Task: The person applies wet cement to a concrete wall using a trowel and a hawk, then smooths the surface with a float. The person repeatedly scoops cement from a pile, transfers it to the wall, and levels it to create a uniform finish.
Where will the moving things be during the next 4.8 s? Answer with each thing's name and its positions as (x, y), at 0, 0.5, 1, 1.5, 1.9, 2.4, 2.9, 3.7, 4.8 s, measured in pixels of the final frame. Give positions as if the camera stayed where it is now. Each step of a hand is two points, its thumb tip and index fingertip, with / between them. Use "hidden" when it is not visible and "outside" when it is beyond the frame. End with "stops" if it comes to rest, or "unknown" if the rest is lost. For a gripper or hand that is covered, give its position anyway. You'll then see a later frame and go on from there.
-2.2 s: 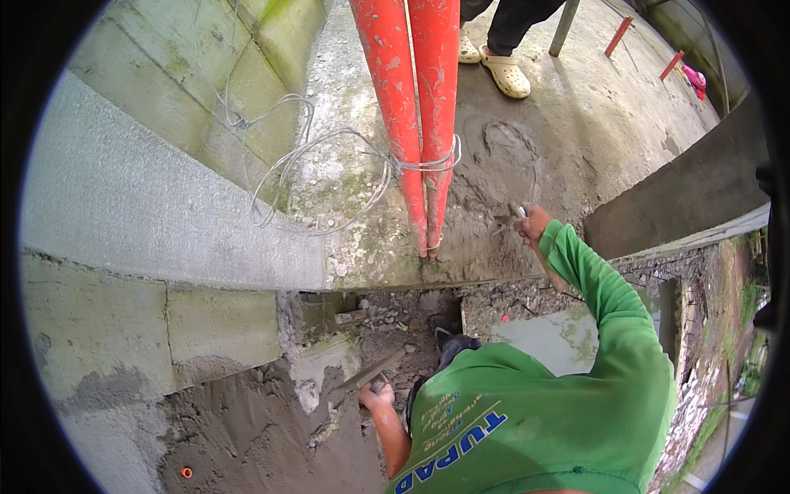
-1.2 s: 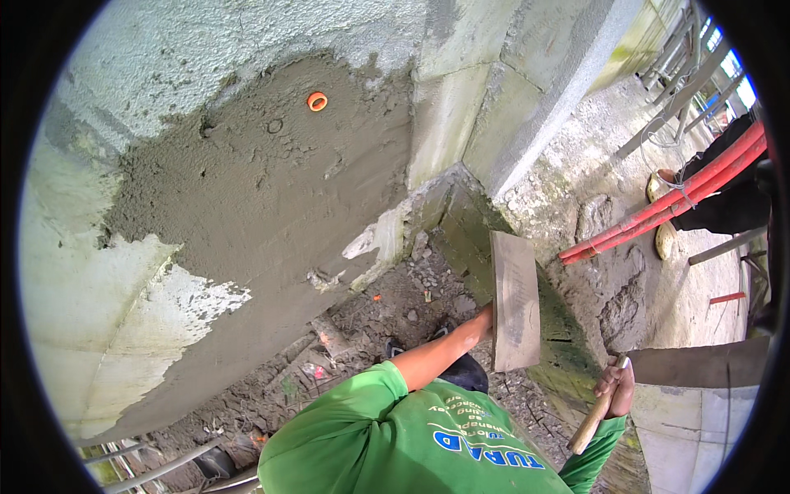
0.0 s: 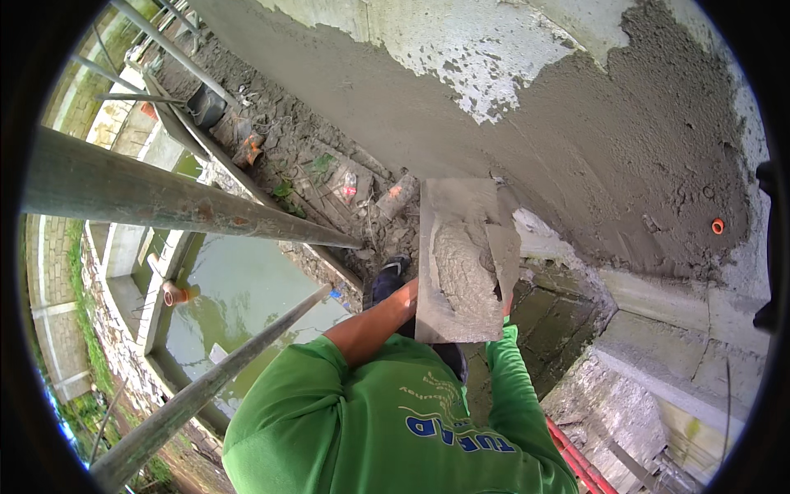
pointed steel trowel with wooden handle: (504, 262) (478, 268) (460, 269) (475, 269) (477, 261) (463, 260) (462, 259) (446, 256) (449, 247)
rectangular wooden plastering float: (459, 259) (400, 231) (364, 195) (366, 173) (370, 166) (363, 141) (413, 124) (354, 135) (345, 151)
left hand: (453, 265)/(459, 269) (401, 227)/(408, 227) (364, 186)/(369, 185) (361, 171)/(365, 170) (364, 166)/(367, 166) (364, 144)/(362, 141) (409, 147)/(406, 137) (353, 135)/(351, 132) (344, 147)/(344, 144)
right hand: (486, 289)/(497, 274) (486, 301)/(495, 286) (463, 304)/(468, 300) (483, 301)/(485, 292) (477, 287)/(482, 284) (473, 287)/(477, 283) (466, 285)/(470, 283) (458, 282)/(461, 279) (456, 278)/(461, 276)

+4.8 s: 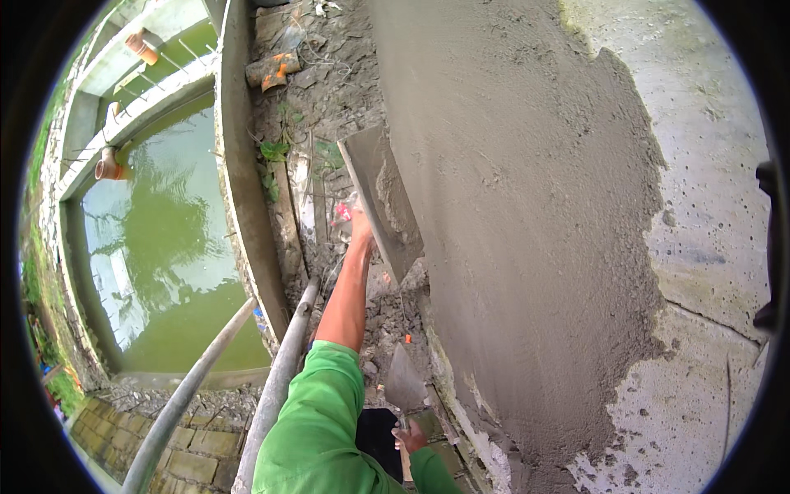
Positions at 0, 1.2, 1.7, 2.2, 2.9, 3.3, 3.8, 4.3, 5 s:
pointed steel trowel with wooden handle: (405, 388) (411, 402) (441, 359) (428, 253) (440, 401) (449, 406) (431, 404) (422, 391) (424, 406)
rectangular wooden plastering float: (381, 203) (512, 319) (361, 284) (356, 290) (433, 177) (503, 270) (403, 273) (413, 184) (463, 307)
left hand: (384, 197)/(388, 191) (469, 332)/(480, 310) (362, 286)/(366, 269) (348, 300)/(350, 286) (433, 172)/(430, 156) (472, 290)/(479, 257) (407, 270)/(406, 252) (410, 177)/(405, 164) (448, 314)/(450, 287)
right hand: (390, 429)/(395, 425) (393, 434)/(397, 429) (416, 411)/(429, 396) (424, 325)/(438, 300) (416, 446)/(431, 435) (420, 447)/(432, 436) (411, 445)/(418, 436) (404, 437)/(422, 421) (411, 441)/(415, 433)

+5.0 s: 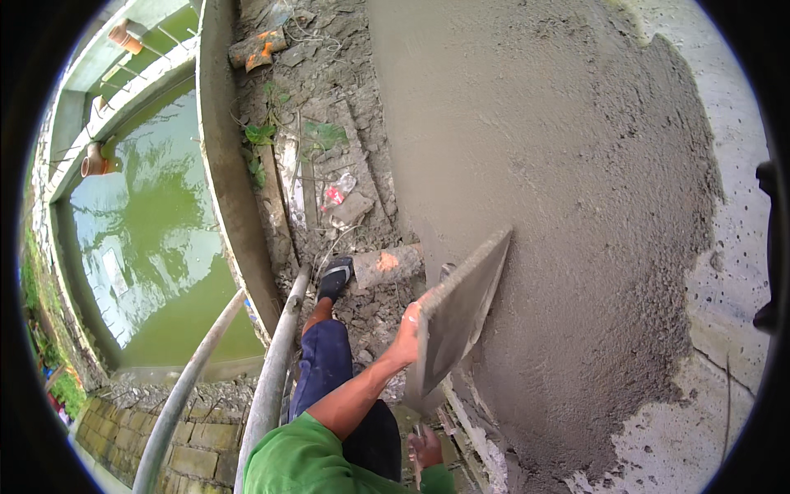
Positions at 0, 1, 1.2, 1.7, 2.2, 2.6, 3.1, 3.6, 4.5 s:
pointed steel trowel with wooden handle: (421, 400) (417, 423) (418, 413) (406, 410) (409, 410) (409, 399) (410, 403) (426, 431) (474, 401)
rectangular wooden plastering float: (462, 309) (471, 394) (402, 314) (465, 294) (417, 274) (435, 148) (511, 352) (378, 405) (350, 391)
left hand: (445, 317)/(447, 286) (447, 396)/(451, 372) (404, 313)/(406, 298) (451, 306)/(449, 279) (423, 276)/(421, 256) (427, 141)/(430, 117) (477, 361)/(494, 334) (383, 403)/(393, 385) (352, 387)/(357, 370)
right hand: (409, 437)/(413, 428) (402, 442)/(405, 436) (402, 447)/(405, 441) (391, 445)/(394, 439) (395, 445)/(398, 440) (400, 437)/(403, 428) (398, 437)/(399, 430) (398, 460)/(403, 449) (433, 435)/(455, 419)

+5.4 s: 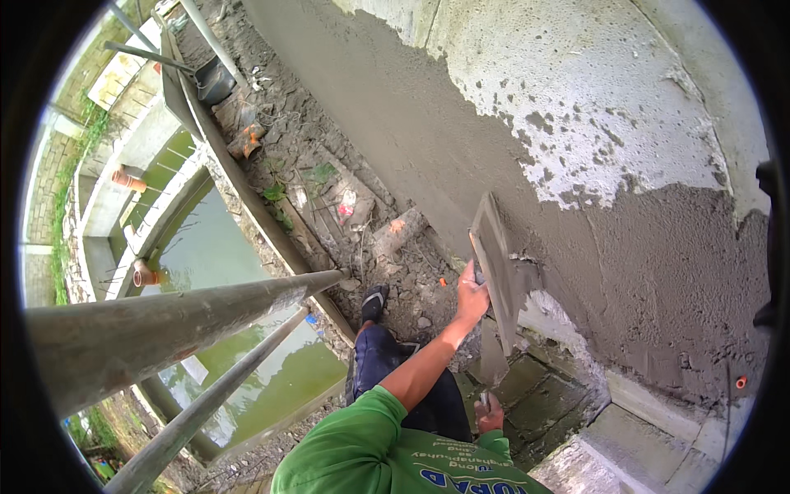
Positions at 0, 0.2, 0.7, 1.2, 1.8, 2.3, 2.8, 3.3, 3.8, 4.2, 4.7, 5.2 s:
pointed steel trowel with wooden handle: (491, 364) (492, 366) (498, 332) (487, 346) hidden hidden hidden hidden hidden (444, 405) (445, 431) outside
rectangular wooden plastering float: (494, 269) (456, 298) (402, 303) (383, 256) (371, 236) (377, 227) (374, 231) (376, 232) (376, 243) (383, 247) (422, 288) (501, 340)
left hand: (488, 270)/(481, 256) (454, 292)/(456, 283) (383, 300)/(401, 293) (364, 253)/(387, 248) (361, 228)/(377, 223) (361, 224)/(371, 218) (359, 223)/(370, 220) (357, 227)/(369, 224) (365, 228)/(379, 229) (376, 226)/(386, 233) (421, 270)/(427, 274) (512, 326)/(506, 336)
right hand: (476, 406)/(482, 396) (478, 397)/(484, 386) (481, 382)/(492, 366) (479, 383)/(493, 362) (458, 385)/(465, 385) (449, 389)/(451, 390) (447, 393)/(450, 393) (434, 396)/(440, 393) (433, 406)/(432, 407) (418, 415)/(421, 416) (403, 444)/(407, 446) outside

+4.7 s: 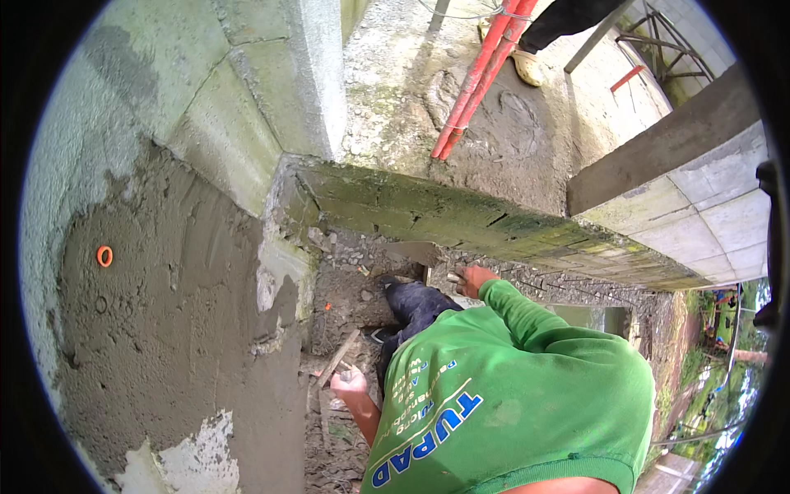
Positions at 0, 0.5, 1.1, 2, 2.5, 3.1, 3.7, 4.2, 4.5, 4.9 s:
pointed steel trowel with wooden handle: (426, 257) (525, 132) (457, 126) (519, 141) (511, 146) (529, 129) (496, 230) (430, 142) (332, 210) (326, 291)
rectangular wooden plastering float: (338, 359) (319, 300) (321, 284) (317, 262) (309, 291) (374, 254) (450, 227) (364, 239) (347, 301) (352, 342)
left hand: (328, 371)/(327, 365) (303, 306)/(313, 300) (304, 283)/(313, 277) (304, 261)/(310, 257) (293, 298)/(300, 293) (393, 306)/(383, 290) (432, 235)/(449, 228) (362, 258)/(372, 242) (345, 308)/(348, 291) (344, 344)/(342, 331)
right hand: (458, 288)/(460, 276) (525, 173)/(532, 171) (457, 126)/(454, 135) (525, 155)/(521, 158) (504, 160)/(508, 159) (527, 143)/(525, 140) (532, 295)/(521, 269) (447, 210)/(441, 195) (379, 244)/(376, 235) (368, 274)/(348, 271)

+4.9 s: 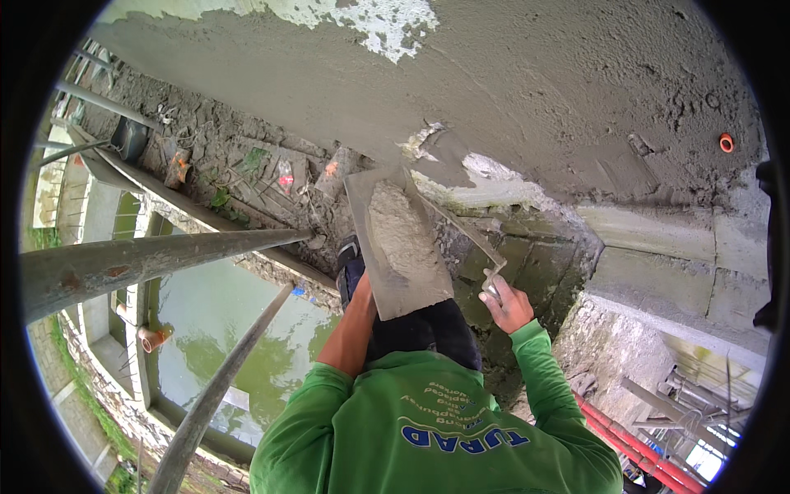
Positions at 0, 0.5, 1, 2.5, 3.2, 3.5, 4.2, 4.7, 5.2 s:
pointed steel trowel with wooden handle: (476, 242) (472, 185) (461, 174) (510, 283) (504, 268) (463, 268) (474, 235) (478, 276) (447, 231)
rectangular wooden plastering float: (397, 242) (408, 251) (421, 240) (431, 146) (376, 232) (382, 243) (394, 202) (370, 149) (322, 182)
left hand: (399, 234)/(412, 234) (402, 246)/(415, 244) (405, 235)/(418, 232) (432, 157)/(405, 151) (373, 232)/(384, 222) (378, 247)/(388, 242) (392, 197)/(386, 193) (365, 151)/(362, 145) (311, 177)/(316, 170)
right hand: (484, 297)/(491, 274) (468, 243)/(473, 229) (474, 239)/(481, 224) (491, 329)/(495, 324) (496, 314)/(499, 306) (486, 310)/(488, 292) (464, 277)/(470, 270) (467, 312)/(471, 309) (445, 276)/(449, 265)

